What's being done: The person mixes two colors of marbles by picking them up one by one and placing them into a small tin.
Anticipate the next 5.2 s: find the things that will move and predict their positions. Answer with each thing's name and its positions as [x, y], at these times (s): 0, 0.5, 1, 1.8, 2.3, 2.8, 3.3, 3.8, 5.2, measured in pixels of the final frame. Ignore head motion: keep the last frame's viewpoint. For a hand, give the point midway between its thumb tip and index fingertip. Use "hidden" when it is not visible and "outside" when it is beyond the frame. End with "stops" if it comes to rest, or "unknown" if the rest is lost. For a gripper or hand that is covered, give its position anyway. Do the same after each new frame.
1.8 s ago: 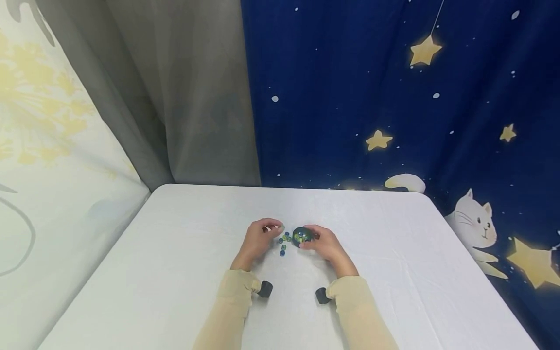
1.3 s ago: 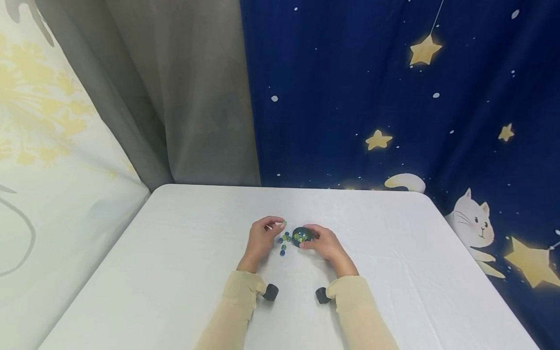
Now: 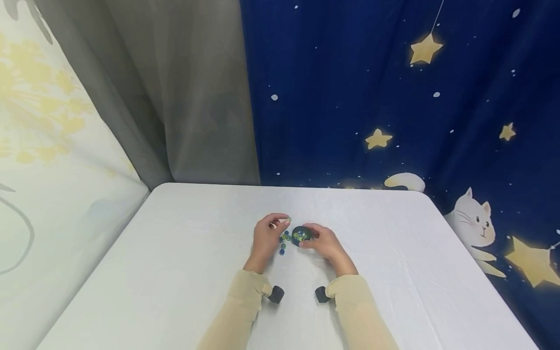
left hand: [284, 220] [287, 222] [289, 225] [285, 227] [286, 233] [284, 244] [280, 250] stops

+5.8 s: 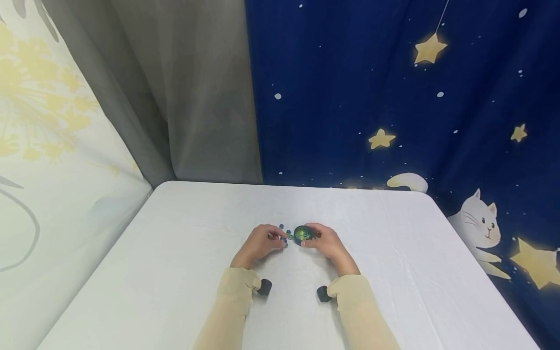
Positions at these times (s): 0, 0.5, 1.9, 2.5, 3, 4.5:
blue marble: [285, 240] [284, 232] [287, 220] [287, 218] [290, 218] hidden
left hand: [281, 242] [280, 235] [282, 221] [283, 218] [286, 219] [290, 223]

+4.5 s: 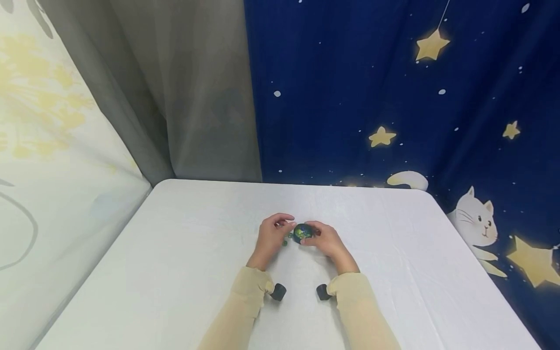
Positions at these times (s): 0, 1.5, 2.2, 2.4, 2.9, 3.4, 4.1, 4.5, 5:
clear yellow-green marble: [285, 243] [285, 243] [285, 243] [285, 243] [284, 242] [285, 241] [283, 233] [281, 225] [280, 221]
left hand: [289, 222] [280, 241] [281, 245] [281, 245] [280, 245] [280, 243] [278, 234] [276, 226] [275, 222]

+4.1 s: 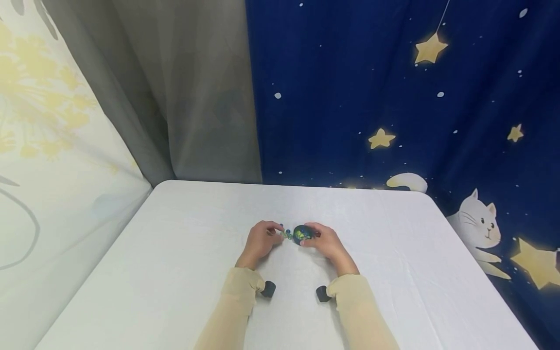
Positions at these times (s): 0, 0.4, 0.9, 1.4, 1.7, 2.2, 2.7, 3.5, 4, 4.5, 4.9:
clear yellow-green marble: [283, 234] [281, 226] [280, 222] [283, 220] [286, 220] [287, 221] [288, 219] [294, 220] hidden hidden hidden
left hand: [278, 235] [277, 227] [275, 223] [278, 221] [281, 220] [283, 220] [284, 219] [289, 220] [292, 221] [288, 221] [282, 219]

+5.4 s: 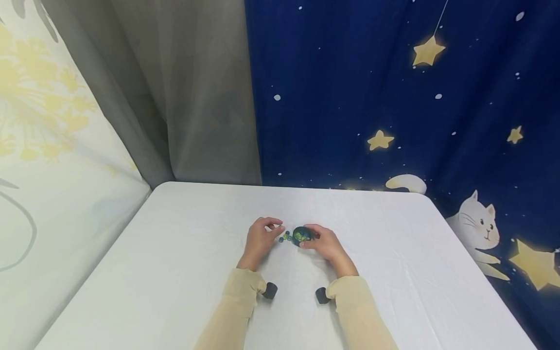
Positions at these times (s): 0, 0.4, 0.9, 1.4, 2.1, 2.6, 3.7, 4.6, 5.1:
blue marble: [281, 239] [281, 239] [281, 239] [282, 240] [282, 239] [281, 237] [285, 227] [291, 222] [294, 225]
left hand: [277, 226] [277, 234] [277, 239] [277, 240] [277, 241] [277, 239] [279, 228] [286, 223] [290, 224]

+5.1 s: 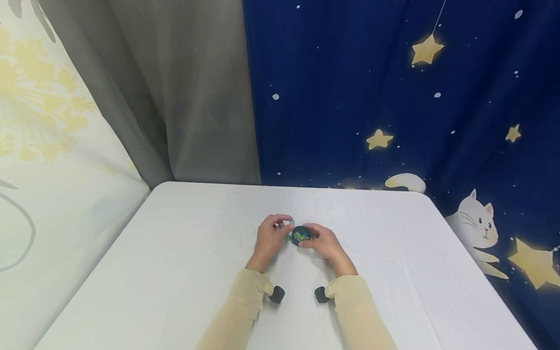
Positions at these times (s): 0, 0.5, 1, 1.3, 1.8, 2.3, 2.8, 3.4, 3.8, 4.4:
left hand: [287, 223] [291, 225] [284, 223] [280, 225] [278, 233] stops

